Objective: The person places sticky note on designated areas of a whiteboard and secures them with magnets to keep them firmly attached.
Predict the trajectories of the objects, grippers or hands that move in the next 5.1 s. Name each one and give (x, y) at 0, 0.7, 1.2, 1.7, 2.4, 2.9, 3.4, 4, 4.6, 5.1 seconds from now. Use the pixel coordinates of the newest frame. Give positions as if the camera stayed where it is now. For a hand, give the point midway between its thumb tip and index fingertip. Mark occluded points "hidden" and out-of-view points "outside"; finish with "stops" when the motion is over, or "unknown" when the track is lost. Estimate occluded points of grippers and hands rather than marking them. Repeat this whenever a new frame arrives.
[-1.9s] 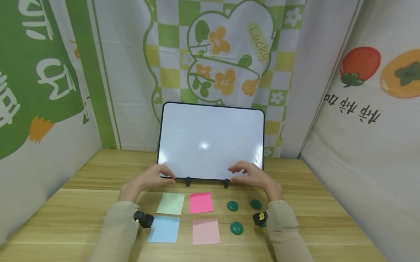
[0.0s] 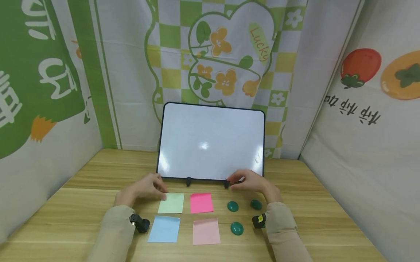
light green sticky note: (171, 203) (171, 201) (172, 196) (173, 196) (174, 195) stops
round green magnet: (233, 206) (233, 206) (233, 206) (233, 206) (233, 206) (233, 206) (232, 206) (233, 203) (232, 201) (232, 198)
left hand: (163, 193) (162, 192) (163, 188) (163, 187) stops
right hand: (223, 183) (223, 185) (223, 190) (225, 195) (225, 202) (226, 205) (226, 204) (225, 201) (225, 199) (225, 196)

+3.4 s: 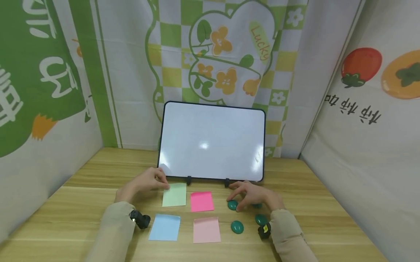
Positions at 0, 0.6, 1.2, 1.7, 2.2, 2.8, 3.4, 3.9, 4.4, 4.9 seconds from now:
light green sticky note: (175, 194) (175, 194) (175, 193) (175, 192) (176, 190) (177, 187) (178, 186) (178, 185) (179, 183) (179, 178)
round green magnet: (232, 205) (233, 202) (233, 200) (232, 197) (232, 194) (232, 191) (230, 187) (229, 186) stops
left hand: (164, 186) (164, 185) (165, 184) (165, 183) (165, 182) (165, 180) (165, 179) (166, 178) (166, 176) (165, 172)
right hand: (226, 203) (226, 200) (225, 198) (225, 195) (225, 193) (224, 190) (223, 187) (223, 186) stops

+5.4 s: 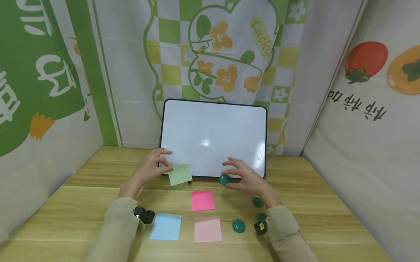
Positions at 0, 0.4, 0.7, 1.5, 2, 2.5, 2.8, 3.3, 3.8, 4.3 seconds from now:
light green sticky note: (180, 175) (180, 174) (181, 172) (180, 168) (181, 164) (182, 159) (182, 156) (182, 154) stops
round green magnet: (225, 180) (220, 178) (217, 176) (208, 171) (202, 168) (196, 161) (194, 157) (191, 153) (189, 150) (187, 147)
left hand: (166, 169) (166, 168) (166, 167) (167, 162) (168, 158) (170, 153) (171, 150) (171, 147) (173, 145) (173, 144)
right hand: (218, 180) (213, 178) (211, 176) (202, 171) (196, 167) (190, 161) (188, 157) (185, 153) (183, 150) (181, 147)

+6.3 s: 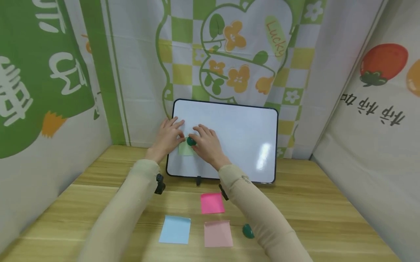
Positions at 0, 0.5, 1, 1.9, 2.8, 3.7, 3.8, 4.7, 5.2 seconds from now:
right hand: (186, 141) (185, 140) (186, 139) (185, 140) (186, 139) (190, 141) (191, 142) (197, 147) (200, 152)

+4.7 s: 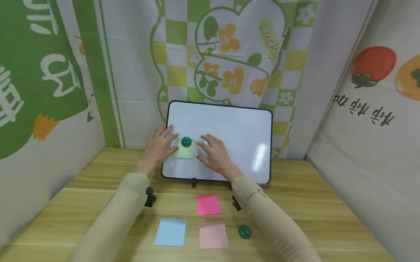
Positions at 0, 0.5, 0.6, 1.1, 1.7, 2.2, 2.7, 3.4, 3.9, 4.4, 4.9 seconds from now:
left hand: (174, 141) (173, 145) (173, 145) (172, 147) (172, 151) (171, 155) (173, 160) (175, 167) (174, 174) (175, 188) (175, 201)
right hand: (192, 149) (195, 154) (196, 154) (200, 158) (203, 164) (204, 170) (208, 177) (216, 188) (222, 193) (226, 202) (230, 212)

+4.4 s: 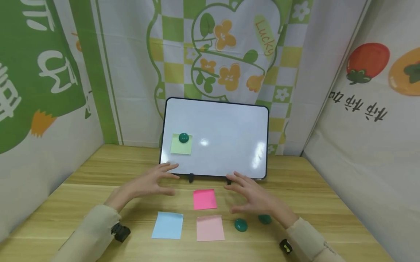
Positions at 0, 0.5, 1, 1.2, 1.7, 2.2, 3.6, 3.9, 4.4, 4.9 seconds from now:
light blue sticky note: (168, 225) (168, 225) (168, 225) (168, 225) (168, 225) (164, 225) (171, 216) (172, 215) (173, 213) (173, 211)
left hand: (172, 184) (172, 196) (164, 206) (162, 209) (160, 213) (160, 209) (165, 200) (165, 200) (166, 198) (167, 196)
right hand: (222, 197) (226, 207) (229, 212) (229, 214) (230, 215) (231, 216) (234, 223) (233, 223) (232, 220) (232, 218)

